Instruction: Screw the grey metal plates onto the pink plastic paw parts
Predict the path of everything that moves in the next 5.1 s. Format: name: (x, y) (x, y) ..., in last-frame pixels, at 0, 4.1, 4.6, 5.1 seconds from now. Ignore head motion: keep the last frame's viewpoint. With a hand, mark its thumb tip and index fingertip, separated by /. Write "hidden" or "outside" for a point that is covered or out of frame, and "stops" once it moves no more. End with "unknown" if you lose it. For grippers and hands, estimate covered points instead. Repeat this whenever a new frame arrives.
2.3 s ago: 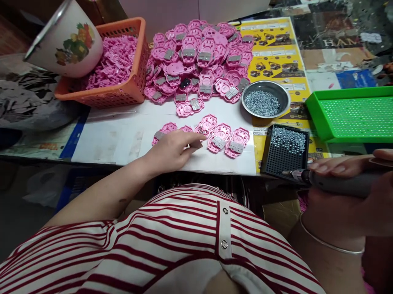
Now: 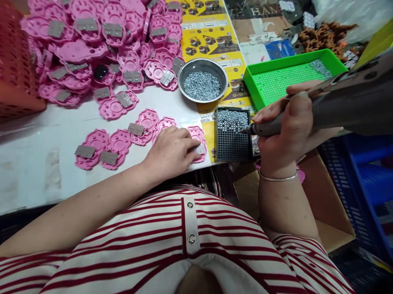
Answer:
grey electric screwdriver: (319, 114) hidden hidden (266, 133)

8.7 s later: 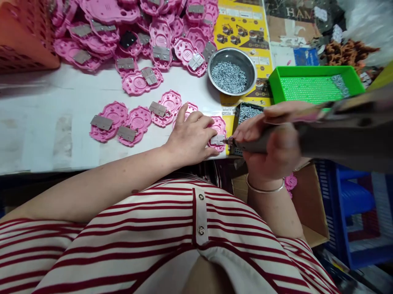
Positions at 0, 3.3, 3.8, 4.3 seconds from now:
grey electric screwdriver: (313, 136) (311, 123) (309, 126) (307, 129)
left hand: (217, 147)/(216, 137) (218, 151)/(213, 151) (218, 141)/(216, 141) (214, 147)/(209, 148)
right hand: (273, 129)/(263, 105) (313, 102)/(297, 91) unknown

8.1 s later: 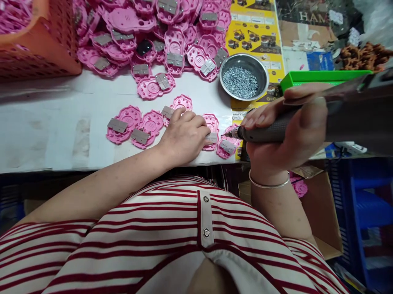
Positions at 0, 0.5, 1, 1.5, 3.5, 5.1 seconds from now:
grey electric screwdriver: (313, 120) (306, 114) (305, 110) (316, 102) (320, 145) outside
pink paw part with grey plate: (209, 132) (212, 133) (212, 134) (212, 133) (210, 133) (207, 146)
left hand: (208, 136)/(207, 134) (209, 138)/(206, 138) (207, 137)/(206, 138) (208, 138)/(207, 137) (212, 151)/(210, 132) (271, 146)/(265, 150)
right hand: (312, 96)/(285, 94) (294, 98)/(276, 91) (271, 103)/(260, 94) (267, 105)/(253, 101) (302, 131)/(265, 114) outside

